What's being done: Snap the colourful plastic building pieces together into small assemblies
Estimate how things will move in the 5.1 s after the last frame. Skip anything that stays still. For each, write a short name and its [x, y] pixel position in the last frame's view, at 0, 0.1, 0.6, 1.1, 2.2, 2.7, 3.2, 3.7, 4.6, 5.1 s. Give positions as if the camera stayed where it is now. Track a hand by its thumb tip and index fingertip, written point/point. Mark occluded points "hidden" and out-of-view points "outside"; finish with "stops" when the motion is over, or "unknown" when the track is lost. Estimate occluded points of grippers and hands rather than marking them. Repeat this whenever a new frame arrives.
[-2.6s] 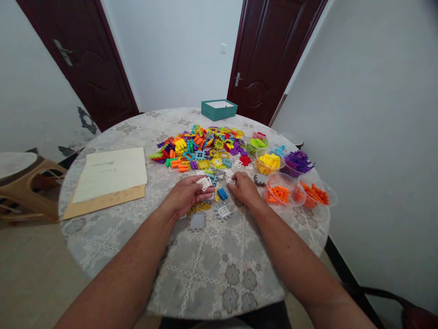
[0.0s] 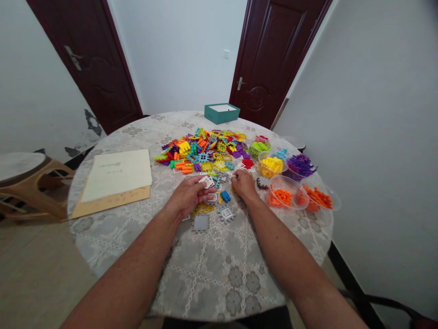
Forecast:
stack of white lattice pieces: [206, 182] [205, 182] [206, 181] [206, 181] [198, 176] [195, 174] [191, 172] [197, 173] [214, 185] [203, 177]
red square piece: [248, 163] [248, 163] [248, 163] [248, 163] hidden [232, 166] [217, 182] stops
left hand: [208, 183]/[211, 178] [209, 184]/[211, 178] [209, 183]/[210, 177] [214, 185]/[215, 179] [202, 177]/[198, 171] [200, 175]/[196, 172] [196, 173]/[192, 170] [201, 174]/[198, 170] [218, 187]/[217, 178] [206, 179]/[205, 172]
right hand: [234, 178]/[233, 176] [235, 179]/[233, 176] [224, 174]/[226, 173] [210, 183]/[213, 183] [234, 158]/[245, 157] [221, 168]/[227, 167] [205, 198]/[201, 192] [229, 190]/[229, 186] [223, 184]/[223, 180] [227, 184]/[223, 183]

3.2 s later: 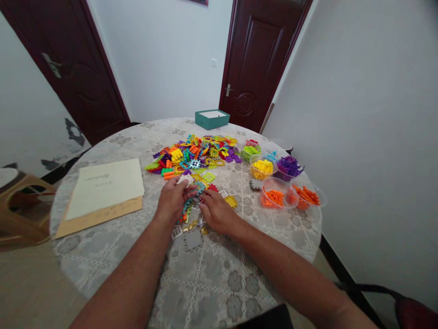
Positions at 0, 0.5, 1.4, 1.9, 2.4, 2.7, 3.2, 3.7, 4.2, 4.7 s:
stack of white lattice pieces: [185, 180] [192, 180] [209, 191] [198, 184] [191, 183] [194, 184] [203, 188] [204, 189] [207, 192] [209, 194]
white lattice piece: hidden hidden hidden hidden hidden [204, 203] [214, 189] [215, 190] [217, 191] hidden
left hand: [190, 180]/[186, 178] [195, 181]/[192, 177] [213, 192]/[212, 184] [200, 186]/[200, 179] [194, 183]/[193, 178] [196, 184]/[196, 179] [209, 190]/[210, 184] [210, 191]/[210, 184] [208, 189]/[211, 187] [212, 193]/[214, 190]
right hand: [201, 205]/[196, 199] [224, 195]/[224, 191] [218, 189]/[217, 186] [222, 189]/[218, 188] [205, 209]/[202, 205] [208, 201]/[206, 202] [216, 191]/[215, 188] [216, 190]/[216, 188] [218, 189]/[218, 189] [217, 195]/[213, 192]

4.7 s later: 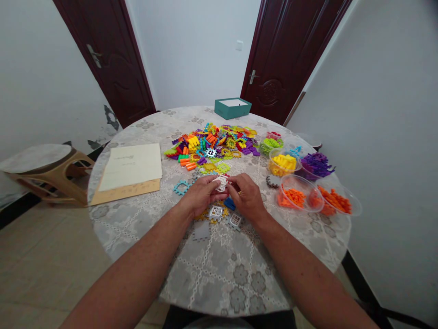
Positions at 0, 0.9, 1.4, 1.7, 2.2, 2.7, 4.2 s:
stack of white lattice pieces: [221, 184] [220, 185] [215, 180] [210, 177] [207, 177] [204, 176] [203, 177]
left hand: [224, 183]/[227, 181] [223, 185]/[225, 182] [218, 177]/[220, 175] [211, 174]/[212, 168] [206, 174]/[208, 168] [202, 173]/[205, 165] [201, 171]/[204, 166]
right hand: [230, 185]/[225, 182] [228, 189]/[223, 188] [233, 197]/[231, 197] [238, 230]/[235, 214] [225, 215]/[222, 210] [238, 176]/[232, 167] [233, 176]/[235, 175]

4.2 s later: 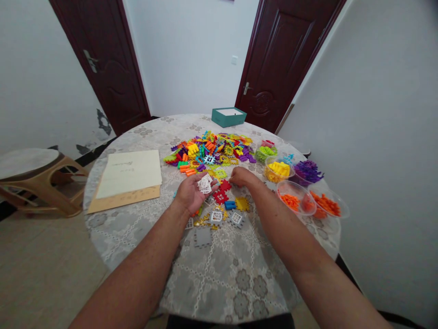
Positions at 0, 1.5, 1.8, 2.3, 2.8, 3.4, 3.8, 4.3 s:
stack of white lattice pieces: [205, 184] [195, 180] [195, 181] [197, 182] stops
left hand: [203, 178]/[206, 172] [188, 171]/[195, 169] [189, 171]/[196, 169] [189, 171]/[196, 169] [191, 171]/[198, 169] stops
right hand: [232, 182]/[234, 181] [229, 169]/[226, 167] [220, 170]/[222, 170] [225, 173]/[228, 174] [220, 172]/[222, 169] [216, 164]/[214, 163] [244, 168]/[245, 164] [244, 168]/[247, 164]

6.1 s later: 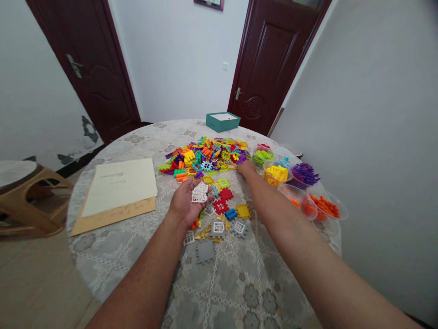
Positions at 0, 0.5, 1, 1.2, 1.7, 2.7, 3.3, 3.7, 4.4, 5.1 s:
stack of white lattice pieces: [200, 193] [201, 192] [216, 197] [218, 199] [218, 201] [218, 203] [220, 207] [220, 203] stops
white lattice piece: hidden [231, 169] [225, 195] [226, 194] hidden hidden hidden hidden hidden hidden
left hand: [192, 178]/[200, 179] [196, 181]/[202, 178] [215, 204]/[219, 184] [219, 205]/[223, 187] [222, 202]/[223, 189] [223, 198]/[223, 193] [224, 201]/[225, 192] unknown
right hand: [238, 162]/[242, 164] [232, 172]/[232, 175] [226, 198]/[222, 191] [226, 197]/[223, 191] [227, 196]/[225, 196] [236, 186]/[236, 187] [231, 191]/[231, 194] [226, 198]/[225, 198] stops

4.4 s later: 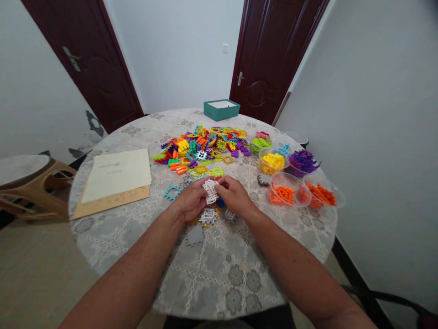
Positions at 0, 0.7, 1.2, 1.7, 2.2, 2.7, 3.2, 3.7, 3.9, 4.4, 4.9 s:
stack of white lattice pieces: [210, 191] [212, 192] [211, 190] [210, 191] [205, 180] [201, 179] [209, 186] [177, 172] [161, 172] hidden hidden
left hand: [212, 198]/[218, 178] [214, 195]/[219, 180] [217, 191]/[219, 182] [217, 186]/[219, 180] [206, 177]/[206, 171] [203, 178]/[200, 167] [214, 183]/[214, 175] [178, 168]/[177, 160] [163, 168]/[162, 161] [172, 178]/[174, 170] [180, 179]/[181, 171]

